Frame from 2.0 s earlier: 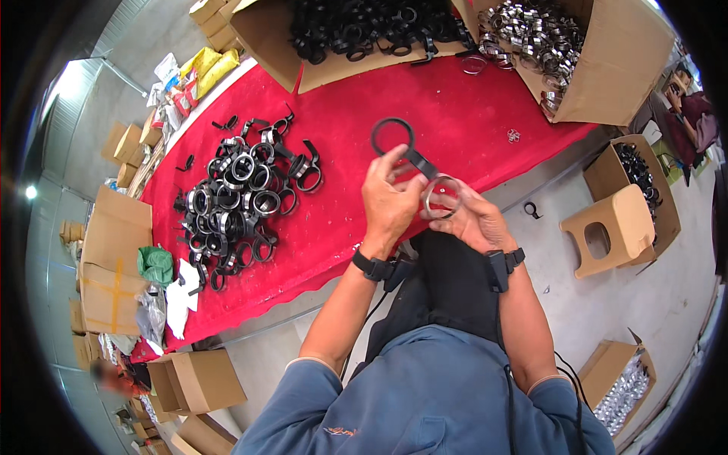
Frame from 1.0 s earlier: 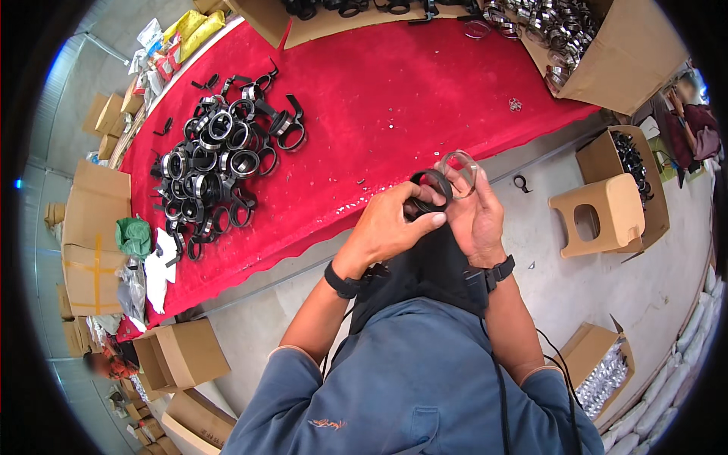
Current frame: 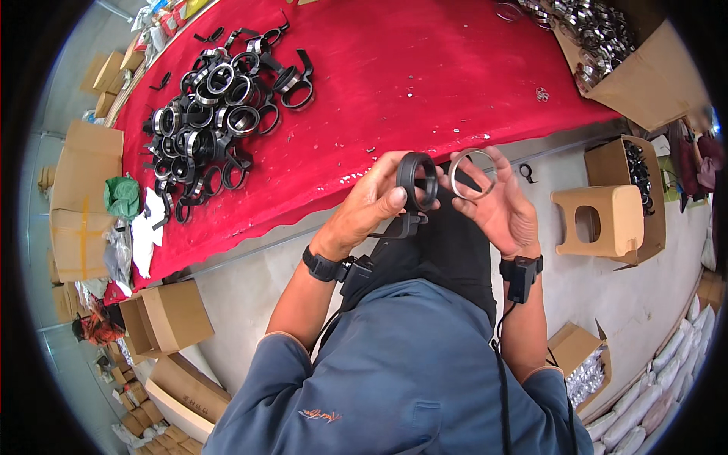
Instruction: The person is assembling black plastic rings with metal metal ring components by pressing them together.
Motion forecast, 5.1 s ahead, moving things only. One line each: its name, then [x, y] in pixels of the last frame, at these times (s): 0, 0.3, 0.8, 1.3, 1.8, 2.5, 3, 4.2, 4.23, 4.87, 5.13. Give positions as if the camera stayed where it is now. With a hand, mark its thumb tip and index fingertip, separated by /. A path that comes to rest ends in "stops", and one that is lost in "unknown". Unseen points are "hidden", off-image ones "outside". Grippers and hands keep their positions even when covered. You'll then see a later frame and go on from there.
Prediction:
black plastic ring with tab: [417, 182] [425, 184] [436, 202] [438, 202] [460, 211] [450, 214] [448, 192] [467, 168] [467, 167] [247, 64] hidden
silver metal ring: [473, 174] [482, 180] [501, 197] [498, 192] [500, 209] [464, 215] [457, 195] [472, 172] [473, 170] [247, 65] hidden
left hand: [405, 188]/[418, 152] [421, 196]/[424, 155] [438, 232]/[428, 165] [443, 242]/[431, 157] [453, 261]/[452, 168] [446, 261]/[447, 173] [451, 239]/[444, 167] [465, 162]/[449, 171] [469, 165]/[453, 169] [252, 77]/[233, 62] [334, 17]/outside
right hand: [509, 173]/[487, 148] [516, 175]/[487, 142] [544, 196]/[498, 148] [527, 219]/[514, 136] [505, 259]/[513, 161] [453, 256]/[474, 186] [448, 224]/[469, 171] [518, 129]/[488, 163] [520, 129]/[488, 161] [493, 108]/[486, 121] [496, 42]/[503, 28]

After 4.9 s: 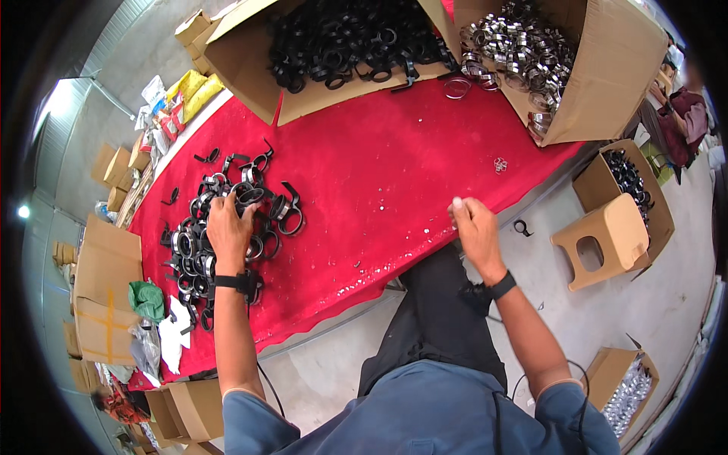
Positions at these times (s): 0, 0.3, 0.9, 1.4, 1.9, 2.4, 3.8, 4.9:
black plastic ring with tab: hidden hidden hidden hidden [359, 180] [342, 156] [396, 248] [391, 261]
silver metal ring: [456, 88] [456, 88] [457, 98] [443, 116] [434, 185] [437, 187] [443, 281] [443, 276]
black plastic ring with tab: hidden hidden hidden hidden hidden [355, 188] [332, 218] [332, 218]
left hand: [253, 207]/[234, 194] [310, 145]/[299, 125] [421, 81]/[412, 58] [413, 158]/[408, 138] [358, 164]/[363, 151] [324, 136]/[335, 127] [391, 278]/[391, 195] [386, 294]/[386, 270]
right hand: [456, 201]/[456, 212] [455, 127]/[457, 109] [449, 119]/[454, 108] [445, 128]/[450, 128] [441, 167]/[452, 168] [434, 203]/[433, 166] [480, 283]/[429, 242] [477, 246]/[419, 254]

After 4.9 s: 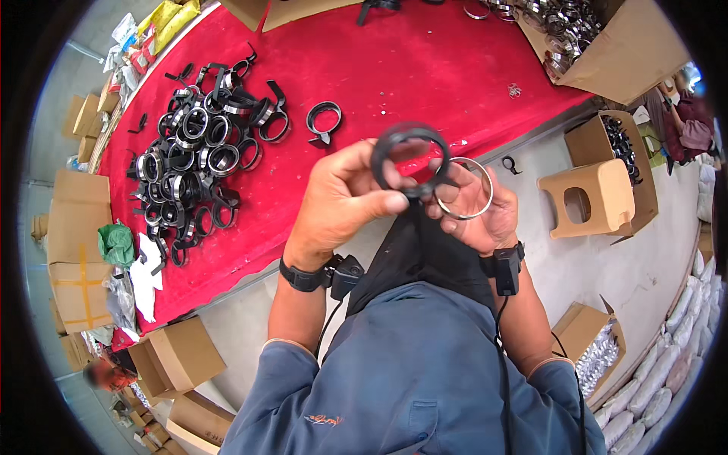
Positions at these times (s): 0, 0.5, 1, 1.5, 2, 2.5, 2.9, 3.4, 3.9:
black plastic ring with tab: [411, 162] [388, 161] [405, 184] [409, 181] [433, 186] [417, 186] [423, 196] [433, 200] [442, 207]
silver metal ring: [463, 189] [478, 190] [454, 186] [436, 185] [454, 189] [478, 217] [468, 206] [460, 201] [456, 206]
left hand: [403, 202]/[403, 172] [381, 163]/[392, 154] [404, 188]/[407, 183] [425, 202]/[414, 184] [432, 206]/[429, 195] [398, 203]/[410, 191] [417, 227]/[412, 182] [432, 239]/[420, 162] [440, 245]/[434, 174]
right hand: [496, 161]/[431, 162] [513, 166]/[461, 170] [484, 200]/[454, 197] [459, 196]/[449, 167] [465, 196]/[460, 157] [497, 258]/[491, 182] [476, 249]/[477, 178] [457, 238]/[465, 175] [450, 242]/[457, 184]

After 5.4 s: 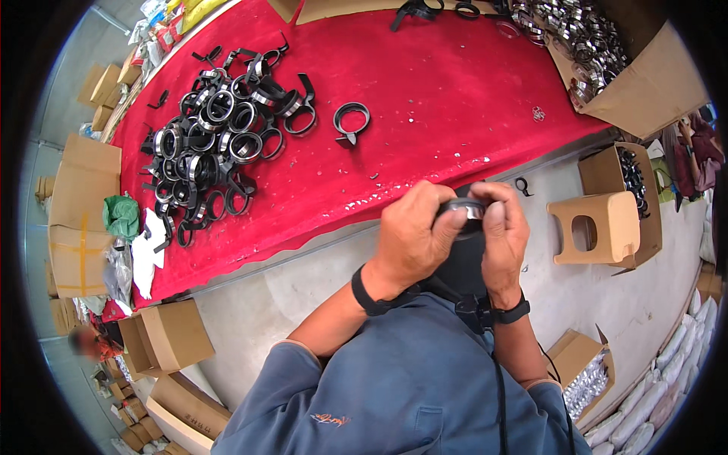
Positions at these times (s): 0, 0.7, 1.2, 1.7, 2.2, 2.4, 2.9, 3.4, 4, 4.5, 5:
black plastic ring with tab: [462, 206] [491, 212] [477, 207] [453, 190] [446, 173] [450, 186] [436, 186] [234, 85] hidden hidden hidden
silver metal ring: [469, 212] [497, 214] [480, 213] [456, 188] [448, 174] [451, 185] [436, 185] [236, 82] hidden hidden hidden
black plastic ring with tab: [351, 118] [351, 118] [351, 118] [351, 118] [351, 118] [351, 118] [351, 118] [351, 118] [351, 118] [358, 114] [402, 83]
silver metal ring: [507, 27] [507, 27] [507, 27] [507, 27] [507, 27] [507, 27] [507, 27] [507, 27] [507, 27] [507, 27] [509, 43]
left hand: [474, 211]/[455, 202] [485, 199]/[474, 212] [476, 221]/[465, 193] [435, 186]/[444, 178] [411, 173]/[436, 177] [435, 197]/[440, 185] [435, 208]/[428, 185] [238, 108]/[225, 91] [366, 74]/[356, 51] [363, 135]/[340, 105] [381, 101]/[378, 81]
right hand: [493, 205]/[475, 197] [521, 173]/[500, 200] [526, 166]/[503, 197] [549, 164]/[485, 166] [487, 174]/[474, 164] [465, 190]/[467, 178] [453, 191]/[450, 182] [459, 195]/[458, 174] [466, 173]/[463, 163] [549, 98]/[551, 90] [513, 51]/[514, 45]

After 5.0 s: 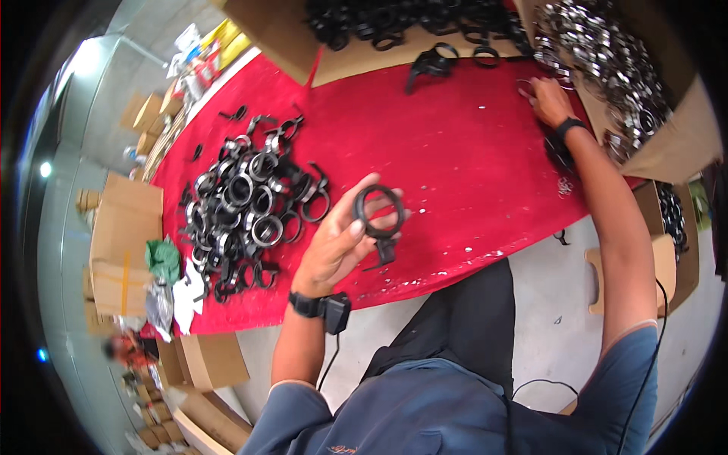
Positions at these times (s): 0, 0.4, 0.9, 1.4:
black plastic ring with tab: [379, 210] [367, 244] [316, 310] [329, 333]
silver metal ring: [527, 89] [486, 175] [492, 188] [440, 288]
left hand: [364, 225]/[373, 178] [350, 232]/[389, 190] [308, 289]/[336, 244] [335, 315]/[357, 249]
right hand: [532, 97]/[533, 89] [502, 158]/[494, 154] [496, 189]/[496, 157] [466, 305]/[448, 220]

